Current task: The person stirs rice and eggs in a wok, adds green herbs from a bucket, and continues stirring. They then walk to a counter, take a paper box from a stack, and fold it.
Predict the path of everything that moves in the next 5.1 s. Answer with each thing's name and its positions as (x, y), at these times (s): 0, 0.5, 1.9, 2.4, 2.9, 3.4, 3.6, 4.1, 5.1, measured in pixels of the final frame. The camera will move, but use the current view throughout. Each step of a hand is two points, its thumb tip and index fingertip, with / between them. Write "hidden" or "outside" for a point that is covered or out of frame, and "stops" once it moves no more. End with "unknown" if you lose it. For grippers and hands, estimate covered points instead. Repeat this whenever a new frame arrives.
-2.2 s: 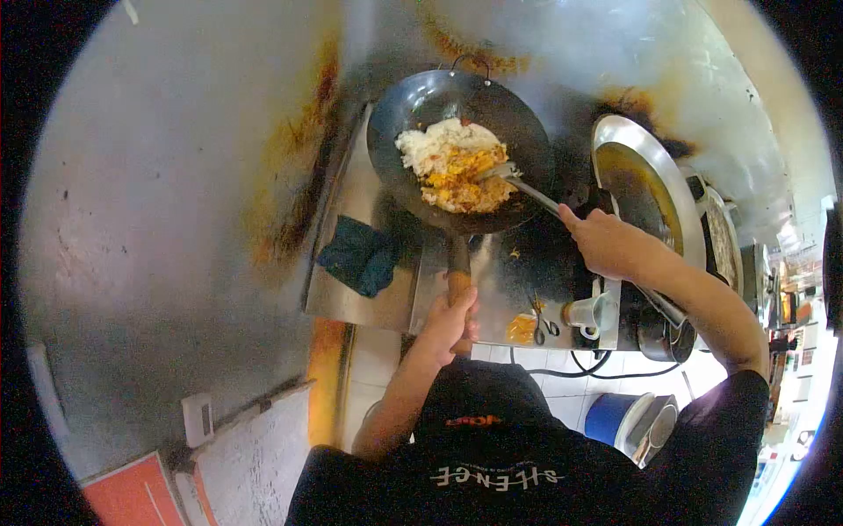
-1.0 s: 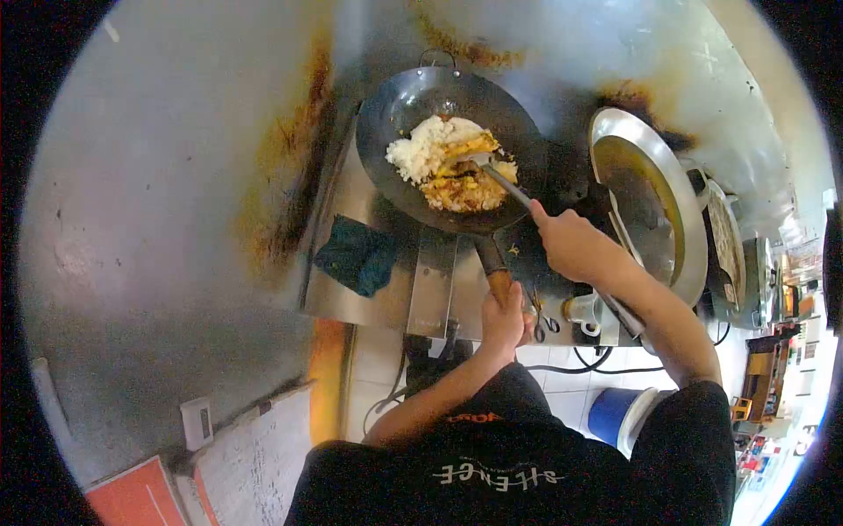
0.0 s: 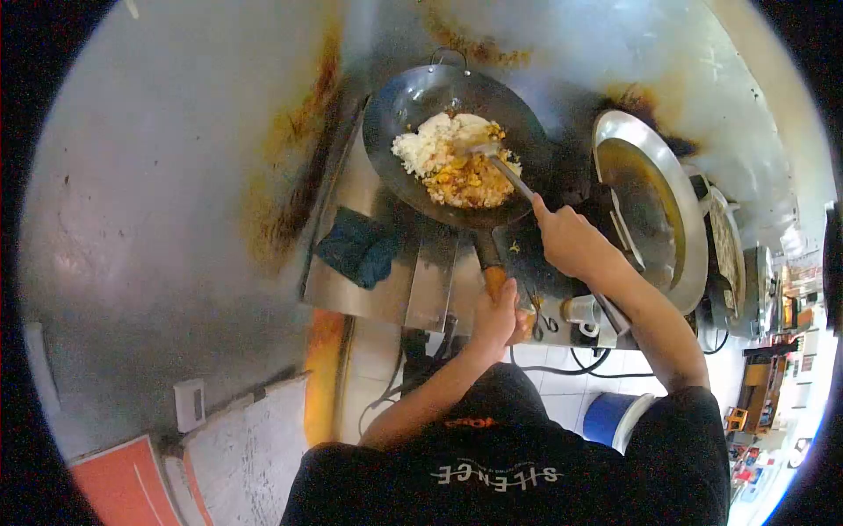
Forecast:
black wok with wooden handle: (457, 149) (447, 152) (452, 151) (451, 149) (457, 150) (450, 146) (450, 141) (452, 124) (449, 112)
long metal spatula: (537, 204) (524, 232) (558, 203) (593, 188) (536, 159) (518, 209) (479, 174) (535, 175) (550, 150)
left hand: (512, 281)/(511, 297) (404, 275)/(406, 283) (507, 280)/(507, 295) (482, 278)/(479, 296) (523, 280)/(522, 290) (507, 278)/(510, 294) (511, 282)/(510, 290) (492, 266)/(494, 289) (481, 239)/(480, 254)
right hand: (556, 234)/(549, 201) (541, 255)/(528, 223) (571, 211)/(560, 206) (577, 195)/(596, 205) (520, 154)/(507, 163) (514, 225)/(516, 220) (477, 183)/(478, 185) (510, 181)/(530, 183) (549, 150)/(528, 152)

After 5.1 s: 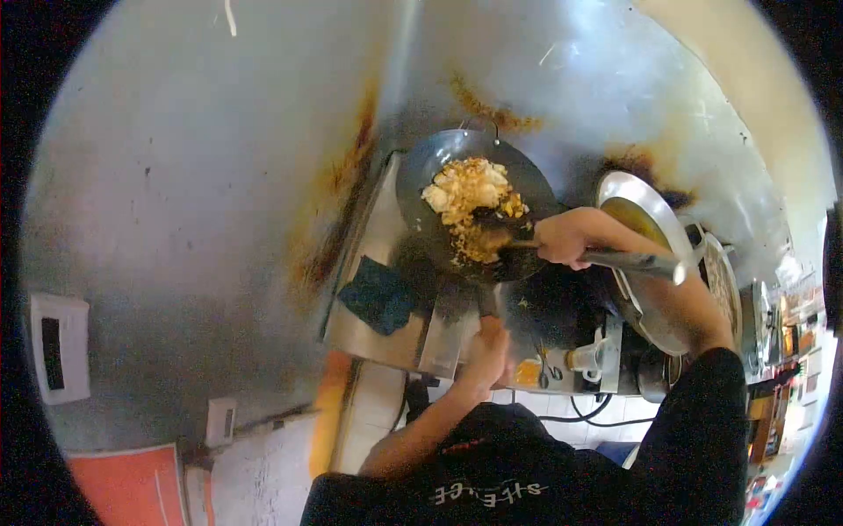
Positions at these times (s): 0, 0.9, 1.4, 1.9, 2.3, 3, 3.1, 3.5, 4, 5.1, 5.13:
black wok with wooden handle: (477, 206) (481, 202) (481, 202) (482, 202) (480, 203) (469, 190) (469, 188) (470, 187) (464, 183) (444, 177) (442, 180)
long metal spatula: (564, 250) (530, 269) (562, 268) (541, 234) (556, 254) (551, 211) (526, 239) (526, 189) (536, 209) (494, 245) (501, 231)
left hand: (507, 328)/(504, 339) (431, 382)/(436, 390) (422, 352)/(436, 361) (527, 317)/(523, 333) (512, 320)/(508, 338) (496, 308)/(493, 322) (507, 303)/(503, 313) (499, 302)/(497, 312) (521, 292)/(520, 305) (469, 282)/(466, 295) (466, 283)/(464, 296)
right hand: (563, 250)/(545, 250) (515, 264)/(518, 257) (541, 265)/(547, 268) (521, 243)/(506, 242) (548, 262)/(542, 253) (523, 214)/(536, 230) (496, 238)/(510, 250) (529, 200)/(529, 206) (510, 218)/(522, 215) (480, 247)/(483, 242) (487, 240)/(490, 236)

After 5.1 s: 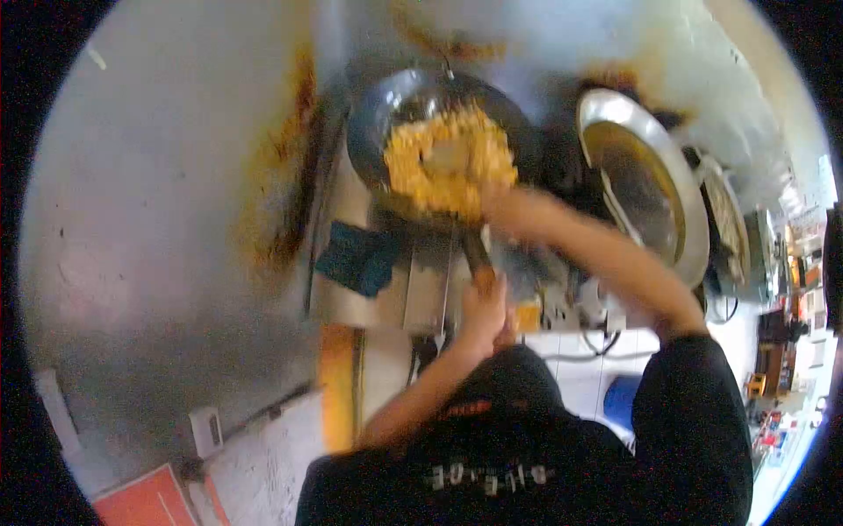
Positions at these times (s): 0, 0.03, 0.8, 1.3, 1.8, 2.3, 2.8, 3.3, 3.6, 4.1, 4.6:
black wok with wooden handle: (445, 149) (445, 153) (436, 137) (431, 141) (429, 142) (424, 151) (438, 150) (432, 149) (421, 146) (416, 152) (424, 146)
long metal spatula: (520, 218) (524, 201) (530, 149) (525, 137) (515, 160) (519, 213) (520, 158) (508, 141) (502, 208) (490, 217) (523, 198)
left hand: (503, 267)/(501, 280) (501, 269)/(499, 282) (475, 273)/(474, 284) (472, 281)/(468, 288) (511, 268)/(510, 276) (508, 281)/(507, 288) (528, 270)/(525, 291) (538, 271)/(536, 286) (514, 278)/(513, 300) (508, 296)/(504, 308) (506, 272)/(500, 290)
right hand: (506, 224)/(506, 216) (512, 214)/(513, 208) (540, 163)/(541, 161) (508, 159)/(530, 165) (492, 168)/(516, 167) (486, 212)/(470, 198) (485, 159)/(497, 173) (461, 125)/(462, 149) (485, 201)/(454, 177) (483, 228)/(464, 197) (509, 205)/(515, 201)

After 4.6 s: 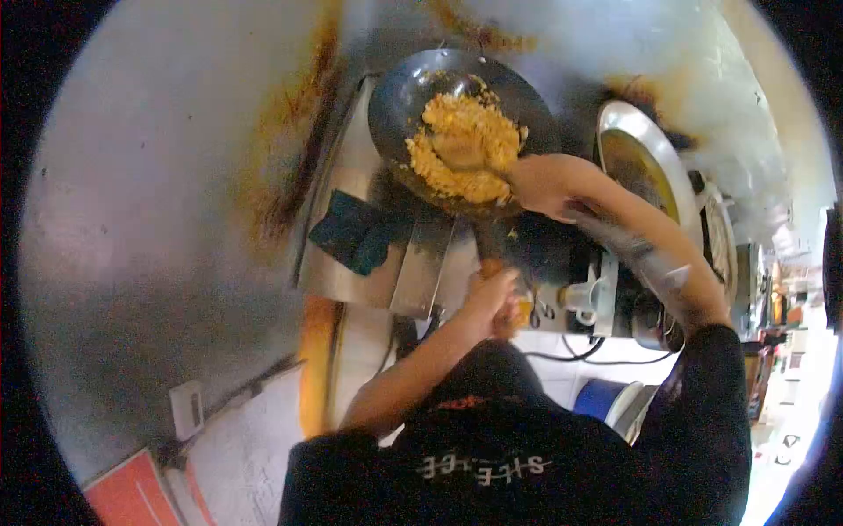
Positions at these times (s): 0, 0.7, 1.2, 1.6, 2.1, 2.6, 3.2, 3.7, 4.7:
black wok with wooden handle: (464, 134) (464, 133) (471, 131) (468, 126) (472, 125) (466, 120) (461, 137) (463, 133) (463, 152)
long metal spatula: (551, 200) (541, 150) (606, 165) (566, 168) (589, 193) (582, 129) (571, 173) (570, 213) (591, 195)
left hand: (521, 267)/(514, 285) (556, 263)/(552, 274) (528, 273)/(523, 281) (523, 269)/(517, 278) (502, 268)/(491, 281) (434, 253)/(417, 258) (536, 272)/(532, 277) (511, 275)/(506, 283) (482, 286)/(475, 293)
right hand: (536, 205)/(541, 201) (494, 138)/(503, 152) (569, 183)/(577, 182) (547, 141)/(542, 154) (576, 185)/(555, 171) (554, 145)/(564, 159) (531, 151)/(517, 158) (526, 193)/(519, 191) (535, 199)/(551, 214)

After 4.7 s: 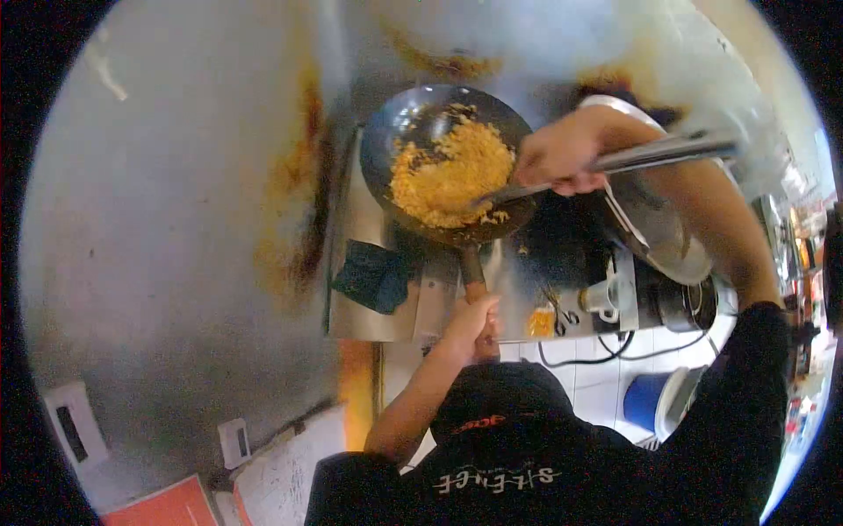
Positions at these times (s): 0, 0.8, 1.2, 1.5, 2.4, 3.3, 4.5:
black wok with wooden handle: (452, 166) (455, 158) (456, 160) (456, 156) (446, 153) (455, 154) (483, 149)
long metal spatula: (580, 170) (542, 178) (536, 190) (539, 187) (514, 214) (543, 186) (571, 224)
left hand: (497, 297)/(491, 306) (544, 295)/(543, 303) (545, 288)/(551, 302) (552, 289)/(548, 300) (526, 287)/(522, 296) (532, 284)/(529, 297) (503, 277)/(492, 292)
right hand: (524, 188)/(544, 200) (537, 193)/(551, 195) (540, 191)/(539, 186) (531, 189)/(532, 183) (479, 192)/(483, 186) (526, 203)/(542, 203) (593, 290)/(592, 270)

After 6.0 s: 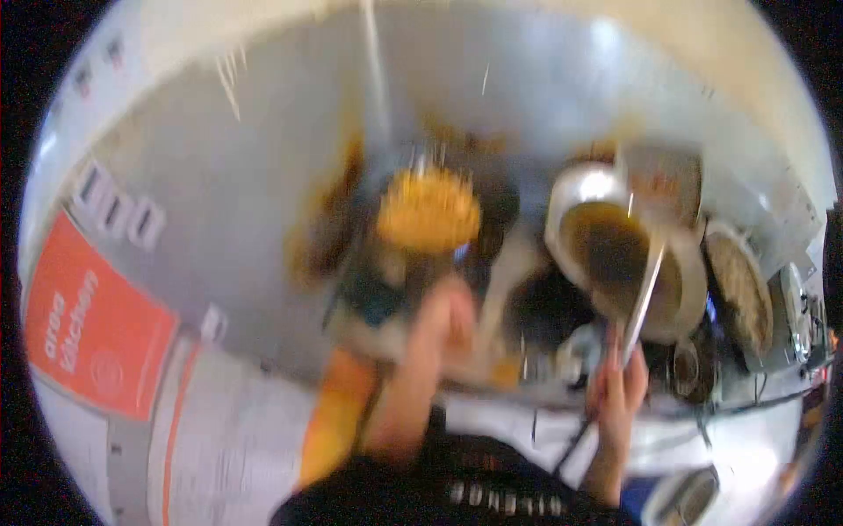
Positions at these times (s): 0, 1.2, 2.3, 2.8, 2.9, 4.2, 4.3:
long metal spatula: (640, 302) (482, 253) (488, 212) (494, 250) (500, 271) (498, 223) (506, 220)
left hand: (452, 256)/(459, 275) (458, 321)/(454, 324) (486, 313)/(484, 325) (479, 312)/(479, 323) (485, 312)/(482, 320) (492, 316)/(486, 324) (486, 320)/(481, 328)
right hand: (613, 358)/(617, 335) (462, 257)/(464, 255) (453, 218)/(466, 224) (475, 267)/(464, 262) (486, 268)/(479, 262) (485, 230)/(490, 231) (468, 222)/(473, 226)

